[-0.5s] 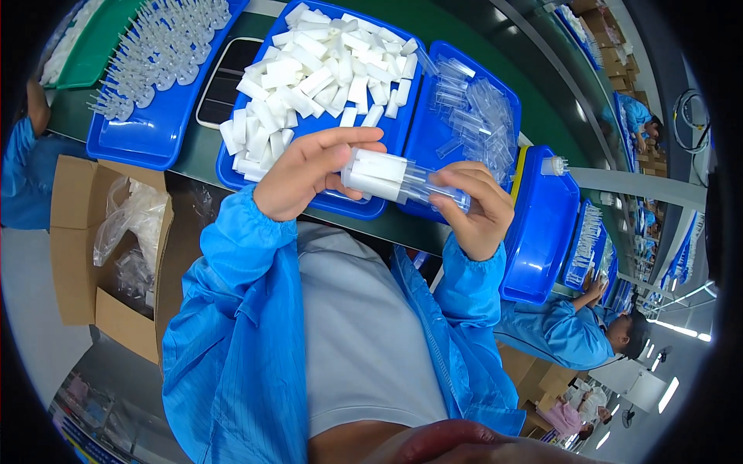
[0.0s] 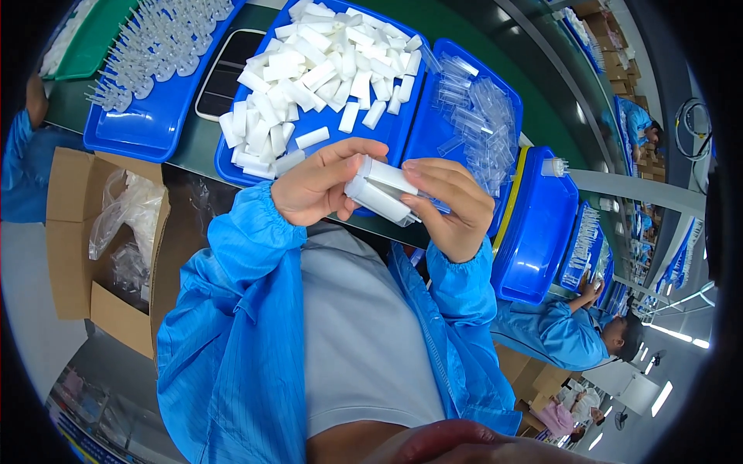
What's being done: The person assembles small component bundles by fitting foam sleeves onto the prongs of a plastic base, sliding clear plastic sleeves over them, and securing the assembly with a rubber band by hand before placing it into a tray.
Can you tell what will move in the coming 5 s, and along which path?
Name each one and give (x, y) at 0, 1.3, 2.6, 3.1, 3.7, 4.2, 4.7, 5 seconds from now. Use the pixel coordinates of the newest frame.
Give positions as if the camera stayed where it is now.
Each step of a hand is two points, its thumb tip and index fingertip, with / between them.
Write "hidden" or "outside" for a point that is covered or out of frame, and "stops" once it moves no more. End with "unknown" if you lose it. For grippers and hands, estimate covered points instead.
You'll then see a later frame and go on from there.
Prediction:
plastic pronged base with white foam sleeves: (381, 190) (361, 171) (312, 160) (258, 141) (289, 146) (301, 153) (324, 171) (336, 180)
yellow rubber band: hidden hidden (359, 173) (329, 169) hidden hidden (405, 180) (392, 192)
left hand: (352, 153)/(380, 154) (379, 194)/(375, 136) (334, 178)/(341, 128) (284, 151)/(286, 101) (312, 168)/(313, 121) (326, 179)/(324, 139) (343, 199)/(348, 139) (353, 207)/(365, 130)
right hand: (405, 198)/(410, 176) (427, 127)/(419, 119) (484, 88)/(488, 72) (352, 169)/(345, 154) (336, 171)/(342, 166) (356, 188)/(357, 184) (378, 189)/(376, 160) (362, 209)/(363, 167)

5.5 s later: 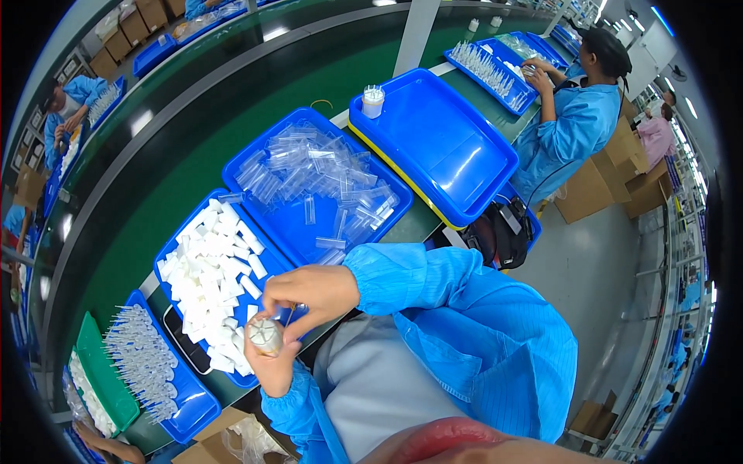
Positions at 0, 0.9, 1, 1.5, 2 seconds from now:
plastic pronged base with white foam sleeves: (266, 335) (289, 316) (287, 313) (266, 312) (260, 316)
yellow rubber band: (268, 325) (272, 332) (273, 333) (254, 328) (250, 331)
left hand: (291, 338)/(264, 312) (304, 321)/(243, 291) (304, 315)/(234, 291) (247, 311)/(265, 289) (244, 322)/(260, 295)
right hand: (293, 339)/(285, 315) (305, 324)/(267, 310) (300, 319)/(268, 304) (282, 326)/(234, 301) (278, 331)/(234, 308)

